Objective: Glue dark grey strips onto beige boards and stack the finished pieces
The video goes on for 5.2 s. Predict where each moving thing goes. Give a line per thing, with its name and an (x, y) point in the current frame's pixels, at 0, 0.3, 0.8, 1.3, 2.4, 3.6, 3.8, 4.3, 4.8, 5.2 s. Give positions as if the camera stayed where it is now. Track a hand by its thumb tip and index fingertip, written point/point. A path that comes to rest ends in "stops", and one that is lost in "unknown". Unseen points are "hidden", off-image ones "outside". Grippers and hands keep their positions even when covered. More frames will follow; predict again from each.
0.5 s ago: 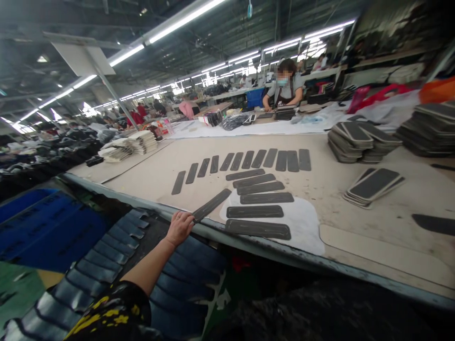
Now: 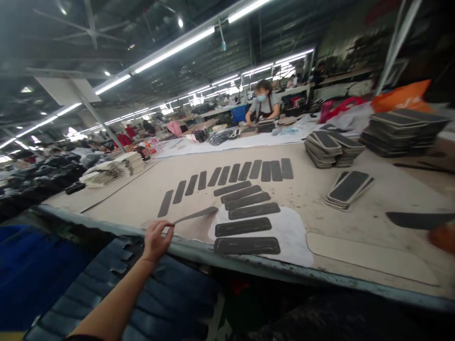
dark grey strip: (193, 216) (223, 217) (306, 219) (356, 244) (356, 250) (356, 248) (357, 246) (356, 247) (356, 247) (348, 245)

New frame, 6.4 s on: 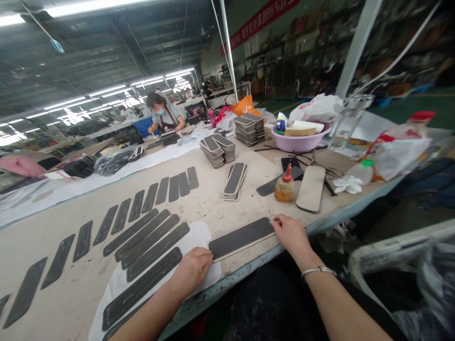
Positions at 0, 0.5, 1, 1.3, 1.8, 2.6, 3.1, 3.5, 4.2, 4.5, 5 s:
beige board: (241, 240) (241, 240) (241, 240) (241, 240) (241, 240) (248, 241) (255, 250) (254, 254) (257, 247) stops
dark grey strip: (241, 238) (242, 237) (242, 237) (242, 237) (242, 237) (246, 239) (254, 249) (254, 253) (256, 246) stops
left hand: (211, 259)/(216, 260) (210, 258)/(217, 260) (207, 258)/(211, 253) (249, 258)/(245, 236) (226, 259)/(222, 236) (231, 249)/(226, 248) (243, 255)/(245, 257) (242, 258)/(244, 259) (240, 265)/(245, 267) (243, 269)/(241, 267) (246, 279)/(240, 267)
right hand: (276, 220)/(274, 221) (234, 268)/(226, 246) (260, 235)/(260, 217) (261, 234)/(261, 217) (260, 234)/(261, 217) (274, 220)/(274, 209) (275, 216)/(273, 222) (273, 217)/(274, 222) (277, 215)/(278, 220) stops

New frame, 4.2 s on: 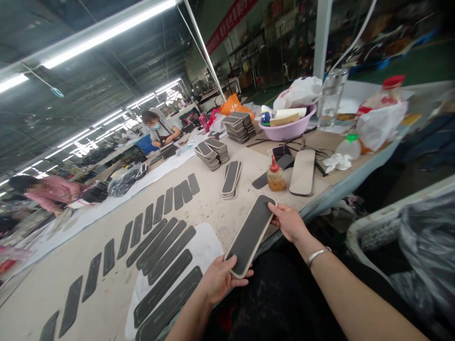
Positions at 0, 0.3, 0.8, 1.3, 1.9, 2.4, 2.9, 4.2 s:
beige board: (250, 237) (250, 236) (252, 235) (252, 240) (250, 245) (246, 245) (220, 161) (229, 176)
dark grey strip: (250, 236) (250, 235) (252, 234) (252, 239) (250, 245) (246, 243) (220, 159) (229, 175)
left hand: (238, 255)/(245, 257) (241, 258)/(243, 257) (244, 266)/(241, 257) (245, 266)/(242, 260) (238, 254)/(241, 257) (227, 248)/(232, 253) (210, 165)/(215, 165) (284, 189)/(283, 191)
right hand: (267, 204)/(269, 210) (266, 204)/(269, 210) (267, 203)/(270, 209) (273, 199)/(267, 201) (246, 245)/(240, 228) (265, 209)/(266, 198) (270, 211)/(265, 203) (294, 194)/(288, 192)

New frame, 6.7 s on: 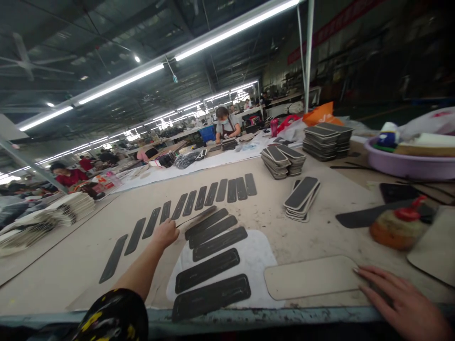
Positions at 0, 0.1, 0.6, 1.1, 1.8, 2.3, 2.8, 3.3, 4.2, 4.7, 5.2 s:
dark grey strip: (196, 217) (200, 213) (298, 245) (338, 280) (354, 311) (355, 317) (329, 286) (322, 278) (315, 276) stops
left hand: (176, 228)/(175, 229) (178, 224)/(176, 225) (239, 238)/(235, 241) (282, 272)/(279, 272) (282, 286)/(280, 283) (288, 291)/(282, 287) (271, 270)/(268, 271) (268, 267)/(267, 269) (273, 272)/(271, 277) stops

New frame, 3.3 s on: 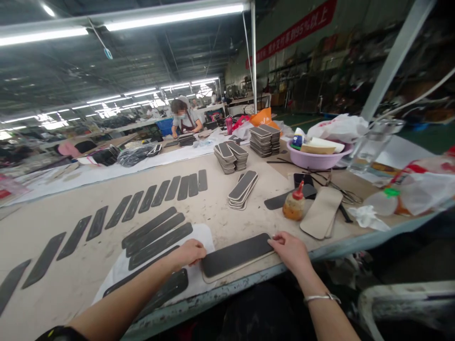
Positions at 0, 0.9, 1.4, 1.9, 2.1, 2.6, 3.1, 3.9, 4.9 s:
left hand: (202, 257)/(201, 259) (208, 260)/(205, 266) (208, 260)/(206, 263) (207, 261)/(206, 265) (208, 261)/(206, 265) (208, 260)/(205, 259) (209, 258)/(202, 259) stops
right hand: (271, 240)/(273, 240) (269, 241)/(273, 244) (269, 240)/(273, 243) (268, 241)/(274, 244) (268, 242)/(275, 245) (268, 242)/(273, 245) (270, 241)/(272, 245) (271, 241)/(272, 245) (244, 259)/(247, 237)

